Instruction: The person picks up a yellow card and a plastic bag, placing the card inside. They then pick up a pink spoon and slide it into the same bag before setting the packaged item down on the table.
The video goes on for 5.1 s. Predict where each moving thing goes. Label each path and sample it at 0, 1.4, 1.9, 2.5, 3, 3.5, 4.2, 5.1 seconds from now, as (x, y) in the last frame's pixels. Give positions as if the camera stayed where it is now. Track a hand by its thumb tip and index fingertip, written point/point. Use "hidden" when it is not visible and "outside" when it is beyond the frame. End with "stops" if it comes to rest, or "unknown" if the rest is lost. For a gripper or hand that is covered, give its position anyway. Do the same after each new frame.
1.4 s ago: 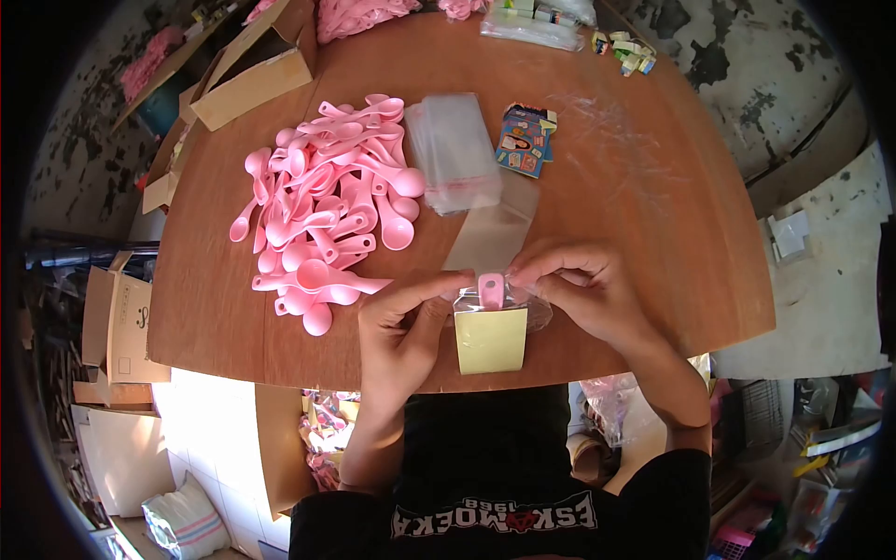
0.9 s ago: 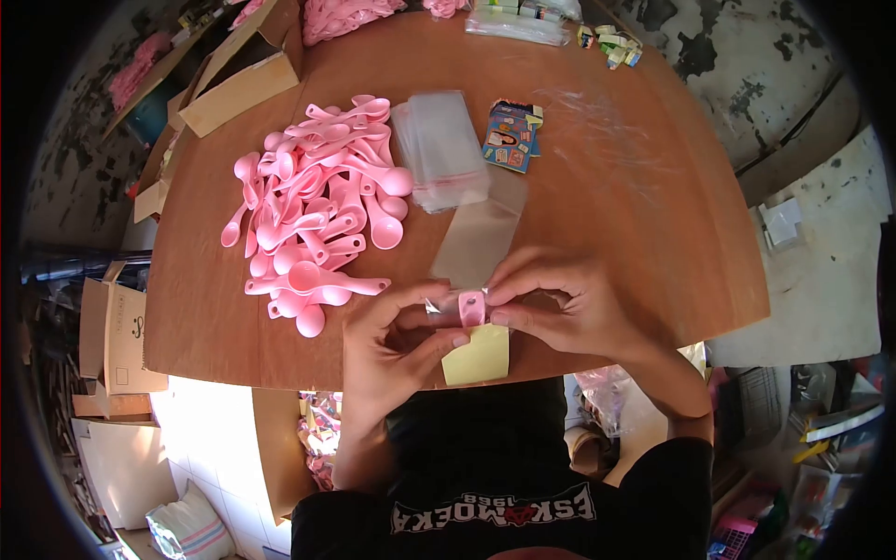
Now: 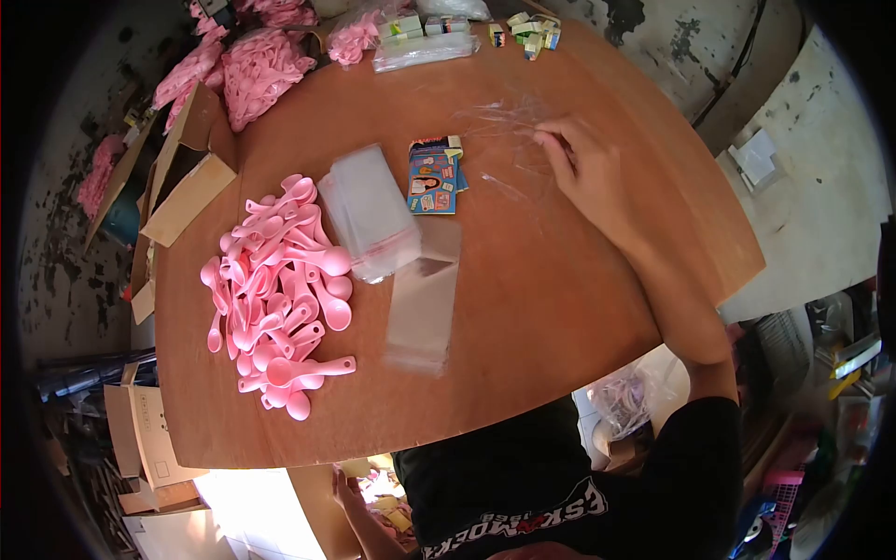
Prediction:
clear plastic bag: (423, 305) (423, 305) (423, 305) (423, 305) (423, 305) (423, 305) (415, 325) (404, 422)

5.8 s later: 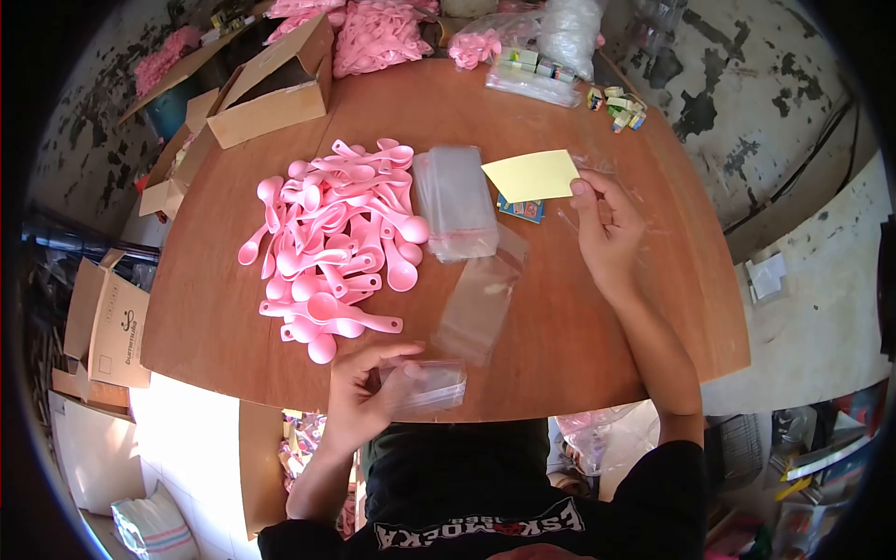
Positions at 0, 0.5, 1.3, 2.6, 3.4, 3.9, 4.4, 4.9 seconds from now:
clear plastic bag: (427, 385) (462, 337) (456, 337) (469, 318) (448, 327) (445, 328) (462, 334) (461, 338)
yellow card with blue printed front: (532, 176) (545, 238) (517, 266) (527, 253) (523, 259) (508, 280) (465, 330) (455, 340)
left hand: (413, 367)/(414, 345) (478, 290)/(480, 294) (470, 304)/(477, 303) (473, 302)/(481, 294) (466, 301)/(471, 295) (467, 301)/(472, 301) (479, 318)/(482, 318) (477, 325)/(483, 310)
right hand: (572, 189)/(571, 178) (594, 254)/(604, 234) (565, 260)/(566, 244) (579, 262)/(582, 243) (577, 266)/(578, 248) (561, 270)/(557, 254) (518, 319)/(504, 300) (504, 346)/(487, 318)

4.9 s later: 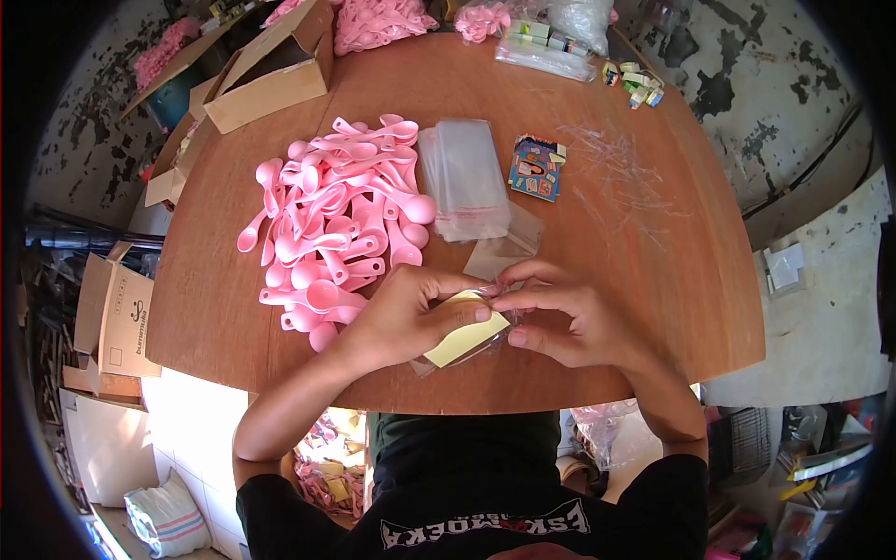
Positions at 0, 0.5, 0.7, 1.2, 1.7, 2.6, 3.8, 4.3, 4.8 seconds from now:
clear plastic bag: (469, 328) (467, 331) (467, 331) (463, 339) (460, 350) (472, 343) (471, 417) (467, 409) (467, 409)
yellow card with blue printed front: (463, 329) (459, 335) (458, 335) (456, 341) (447, 356) (450, 360) (416, 421) stops
left hand: (486, 315)/(493, 298) (491, 316)/(496, 291) (491, 317)/(497, 290) (490, 324)/(500, 294) (494, 334)/(507, 299) (502, 361)/(525, 308) (474, 439)/(521, 403) stops
right hand: (515, 338)/(497, 308) (512, 343)/(493, 309) (512, 343)/(494, 311) (510, 346)/(494, 314) (504, 362)/(491, 329) (502, 356)/(491, 337) (456, 333)/(429, 293) (386, 342)/(360, 317) (365, 325)/(351, 315)

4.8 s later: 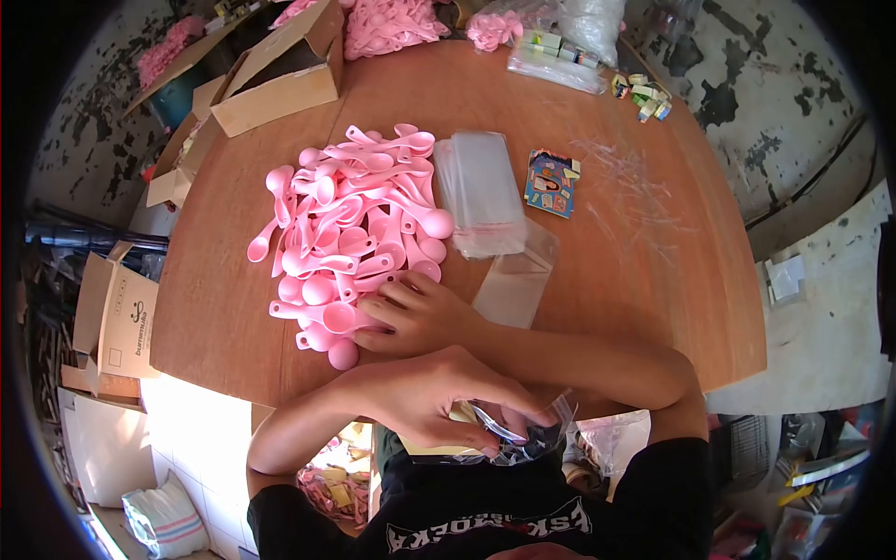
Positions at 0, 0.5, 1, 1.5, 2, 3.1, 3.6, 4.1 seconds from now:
clear plastic bag: (496, 428) (492, 428) (496, 399) (472, 325) (468, 325) (477, 336) stops
yellow card with blue printed front: (441, 435) (439, 437) (453, 419) (455, 359) (451, 360) (455, 369) stops
pink plastic spoon: hidden (375, 291) (485, 192) (552, 162) (557, 287) (537, 284) (567, 235) (545, 258)
left hand: (495, 454)/(551, 420) (496, 454)/(541, 420) (505, 428)/(547, 385) (486, 313)/(489, 265) (485, 302)/(488, 267) (486, 320)/(493, 277) stops
right hand: (384, 341)/(370, 331) (404, 322)/(384, 308) (494, 237)/(477, 183) (575, 175)/(572, 155) (567, 235)/(544, 248) (555, 243)/(534, 246) (611, 203)/(598, 204) (586, 224)/(583, 220)

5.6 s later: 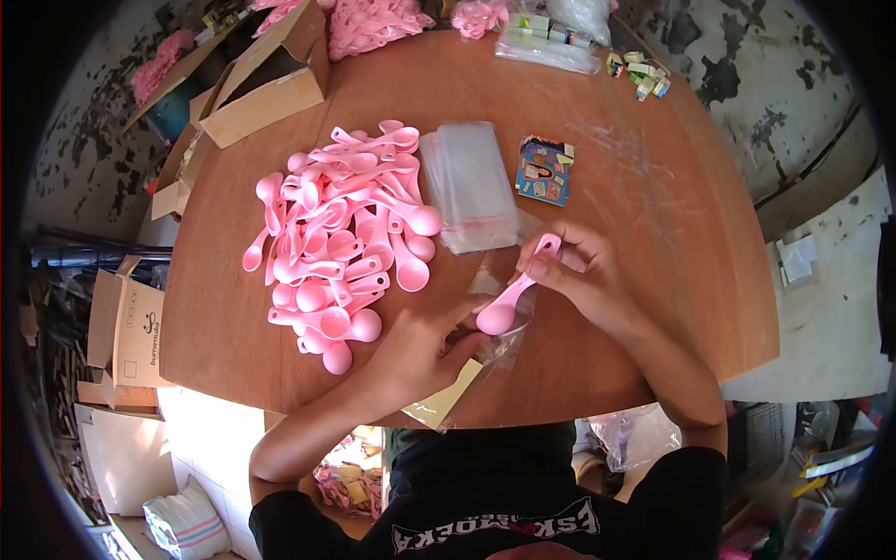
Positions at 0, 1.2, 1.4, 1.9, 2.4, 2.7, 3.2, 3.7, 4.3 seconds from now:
clear plastic bag: (465, 364) (461, 342) (461, 342) (461, 348) (457, 344) (459, 340) (453, 328) (462, 345) (466, 342)
yellow card with blue printed front: (441, 392) (443, 370) (442, 371) (441, 384) (440, 373) (443, 370) (444, 357) (445, 373) (447, 370)
pink plastic spoon: (518, 287) (523, 281) (526, 278) (521, 296) (534, 236) (535, 268) (536, 278) (514, 265) (515, 261)
left hand: (480, 339)/(495, 297) (471, 308)/(471, 262) (472, 310)/(472, 265) (477, 329)/(480, 298) (468, 308)/(466, 265) (469, 303)/(465, 260) (461, 289)/(454, 247) (480, 317)/(476, 256) (479, 320)/(474, 254)
right hand: (533, 264)/(530, 255) (538, 243)/(528, 242) (542, 240)/(530, 238) (530, 257)/(515, 259) (573, 202)/(553, 202) (541, 221)/(542, 211) (531, 243)/(540, 226) (544, 222)/(548, 217) (549, 224)/(555, 216)

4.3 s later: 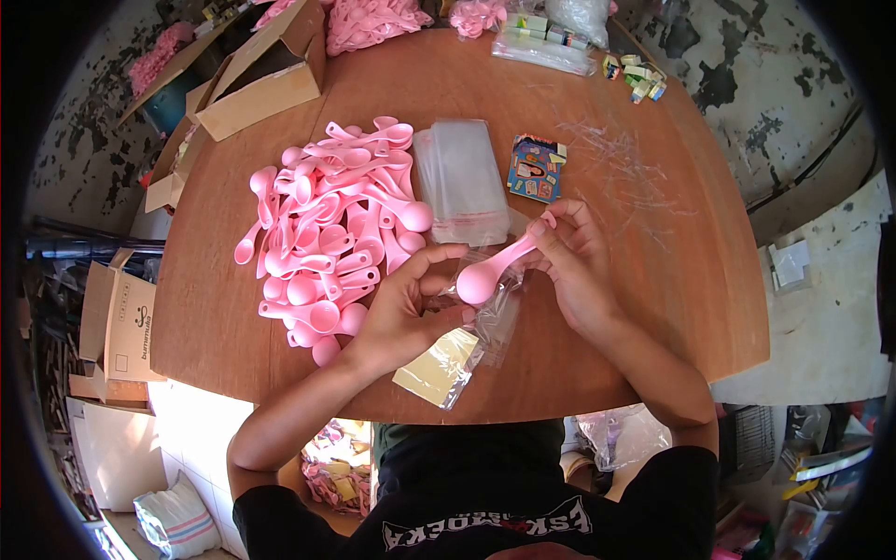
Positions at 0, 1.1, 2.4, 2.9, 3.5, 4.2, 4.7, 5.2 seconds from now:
clear plastic bag: (455, 337) (456, 341) (457, 337) (460, 342) (452, 347) (448, 366) (448, 369) (455, 361)
yellow card with blue printed front: (435, 365) (436, 370) (439, 370) (443, 376) (434, 374) (418, 390) (419, 391) (425, 386)
pink plastic spoon: (505, 258) (505, 271) (500, 283) (498, 290) (490, 299) (463, 352) (465, 354) (471, 349)
left hand: (468, 316)/(465, 250) (476, 320)/(469, 256) (477, 307)/(473, 257) (479, 310)/(476, 262) (466, 288)/(475, 264) (473, 312)/(485, 295) (476, 328)/(494, 300) (471, 320)/(489, 290)
right hand: (540, 222)/(546, 214) (528, 236)/(534, 224) (530, 244)/(538, 236) (518, 255)/(529, 248) (513, 262)/(527, 252) (488, 292)/(494, 282) (497, 296)/(500, 290) (525, 279)/(531, 274)

